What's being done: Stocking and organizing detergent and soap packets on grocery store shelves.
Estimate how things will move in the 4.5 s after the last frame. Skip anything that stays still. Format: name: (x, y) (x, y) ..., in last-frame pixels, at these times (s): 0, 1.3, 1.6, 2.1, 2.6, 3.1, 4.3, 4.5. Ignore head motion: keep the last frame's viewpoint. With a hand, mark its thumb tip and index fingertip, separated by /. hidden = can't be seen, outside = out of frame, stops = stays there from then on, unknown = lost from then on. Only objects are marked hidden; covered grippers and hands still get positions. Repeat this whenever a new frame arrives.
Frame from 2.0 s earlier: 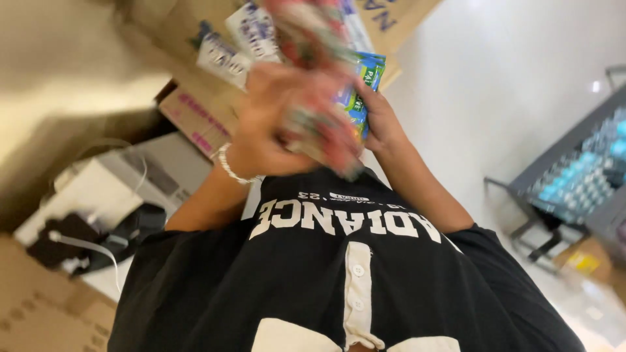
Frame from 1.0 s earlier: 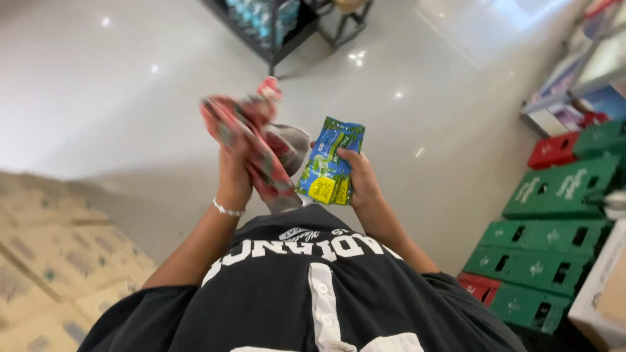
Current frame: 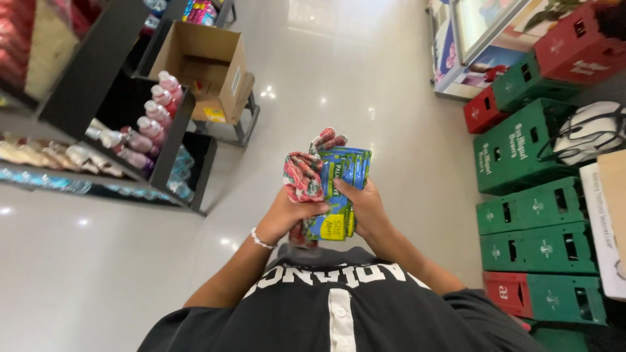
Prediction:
red floral cloth: (305, 178) outside outside outside outside outside outside outside
bunch of blue-green Palmolive sachets: (337, 193) outside outside outside outside outside outside outside
left hand: (325, 207)/(323, 189) outside outside outside outside outside outside outside
right hand: (341, 183)/(338, 172) outside outside outside outside outside outside outside

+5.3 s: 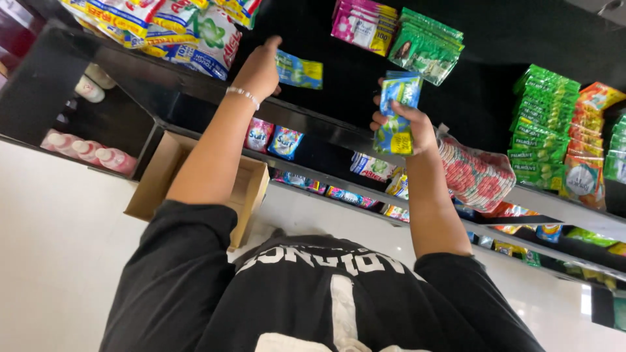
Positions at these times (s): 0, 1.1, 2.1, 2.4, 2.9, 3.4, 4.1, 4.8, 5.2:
red floral cloth: (475, 176) (475, 176) (475, 176) (475, 176) (459, 167) (387, 124) (302, 246) (231, 233) (209, 223)
bunch of blue-green Palmolive sachets: (398, 110) (399, 104) (398, 114) (412, 131) (520, 202) (516, 180) (343, 297) (192, 239) (248, 270)
blue-green Palmolive sachet: (296, 70) outside (333, 3) hidden hidden hidden (306, 6) stops
left hand: (268, 70)/(275, 43) outside outside (366, 100)/(365, 91) (490, 198)/(513, 150) (404, 161)/(398, 145) (318, 306)/(284, 293) (202, 271)/(171, 248) (146, 260)/(142, 245)
right hand: (395, 106)/(383, 83) (403, 94)/(390, 82) (409, 108)/(378, 86) (424, 116)/(391, 102) (533, 192)/(522, 168) (539, 166)/(500, 160) (320, 271)/(291, 254) (204, 256)/(186, 240) (207, 226)/(192, 221)

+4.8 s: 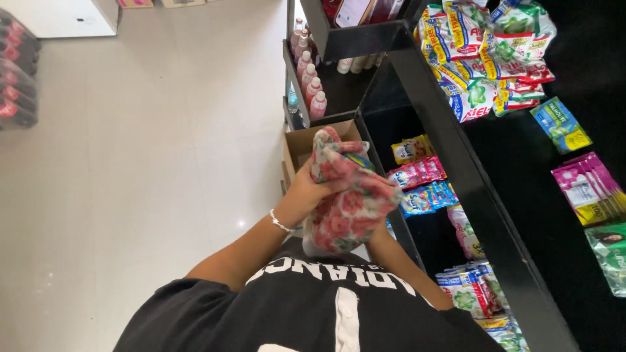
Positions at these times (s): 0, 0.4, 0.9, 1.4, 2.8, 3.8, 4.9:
red floral cloth: (347, 196) (351, 170) (375, 97) (576, 196) (540, 215) stops
bunch of blue-green Palmolive sachets: (359, 161) (355, 218) (472, 179) (572, 256) (527, 194) (512, 118) (504, 129)
left hand: (343, 182)/(341, 154) (347, 137)/(346, 132) (369, 61)/(370, 56) (607, 170)/(598, 146) (516, 202)/(533, 180) (519, 119)/(516, 111) (508, 134)/(500, 123)
right hand: (353, 177)/(354, 159) (370, 166)/(363, 156) (485, 172)/(492, 164) (593, 261)/(600, 252) (535, 196)/(531, 183) (552, 120)/(565, 109) (545, 134)/(556, 119)

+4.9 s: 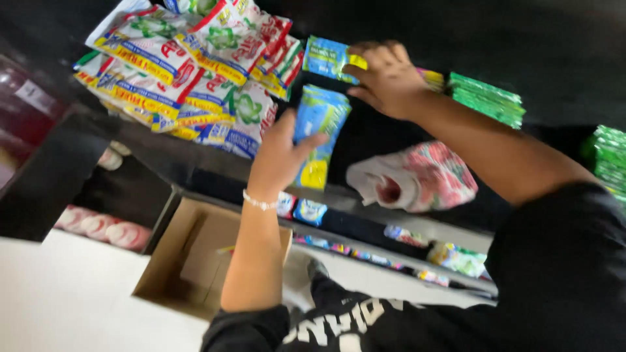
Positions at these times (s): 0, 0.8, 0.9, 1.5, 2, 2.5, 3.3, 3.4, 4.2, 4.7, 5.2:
red floral cloth: (416, 178) (416, 178) (437, 180) (482, 217) outside outside outside outside (56, 305) (181, 324) (424, 215)
bunch of blue-green Palmolive sachets: (318, 135) (503, 258) (547, 272) (510, 262) outside outside outside outside (128, 333) outside outside
left hand: (327, 139)/(307, 128) (496, 217)/(509, 200) (489, 184)/(487, 145) (540, 306)/(544, 267) outside outside outside outside outside/(12, 326) outside/(158, 322) (391, 249)/(421, 222)
right hand: (352, 95)/(345, 72) (531, 241)/(479, 216) (575, 251)/(522, 221) (525, 250)/(473, 237) outside outside outside outside (93, 339)/(108, 305) outside/(271, 343) outside/(461, 348)

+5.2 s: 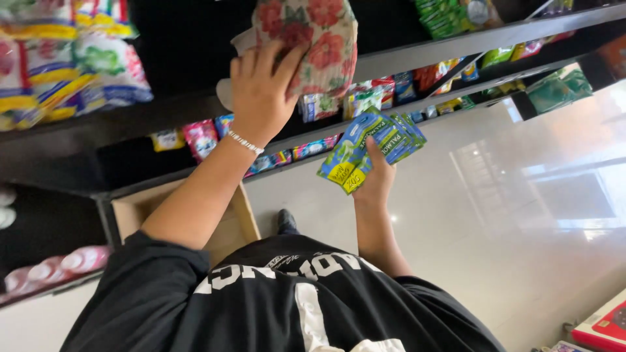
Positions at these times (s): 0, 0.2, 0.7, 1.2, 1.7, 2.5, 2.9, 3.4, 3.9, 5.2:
red floral cloth: (303, 47) (309, 69) (290, 55) (290, 55) (290, 55) (290, 55) (290, 55) (290, 55) (326, 52) outside
bunch of blue-green Palmolive sachets: (372, 147) (387, 114) (321, 29) (285, 13) (288, 8) (285, 9) (284, 9) (299, 7) (381, 72) (361, 348)
blue-green Palmolive sachet: hidden hidden (294, 70) outside outside outside outside stops
left hand: (298, 87)/(300, 47) (324, 94)/(322, 51) (277, 57)/(278, 28) outside outside (200, 2)/outside outside outside (328, 70)/(320, 57) outside/(324, 342)
right hand: (370, 141)/(374, 126) (388, 109)/(394, 97) (299, 46)/(303, 21) outside outside outside outside outside (390, 62)/(370, 57) outside/(332, 343)

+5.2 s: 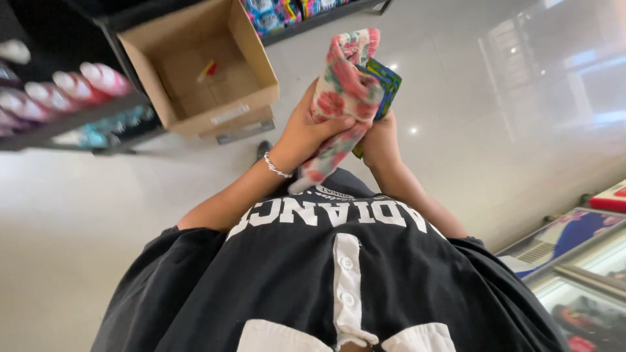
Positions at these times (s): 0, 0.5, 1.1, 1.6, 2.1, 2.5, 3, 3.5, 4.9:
red floral cloth: (342, 103) (368, 230) (308, 238) (211, 51) outside outside outside outside outside
bunch of blue-green Palmolive sachets: (379, 90) (407, 217) (342, 203) (337, 79) outside outside outside outside outside
left hand: (349, 119)/(340, 77) (369, 215)/(368, 201) (314, 230)/(296, 205) (197, 78)/(215, 49) outside outside outside outside outside
right hand: (350, 108)/(349, 92) (388, 224)/(386, 211) (328, 216)/(323, 198) (326, 77)/(332, 61) outside outside outside outside outside

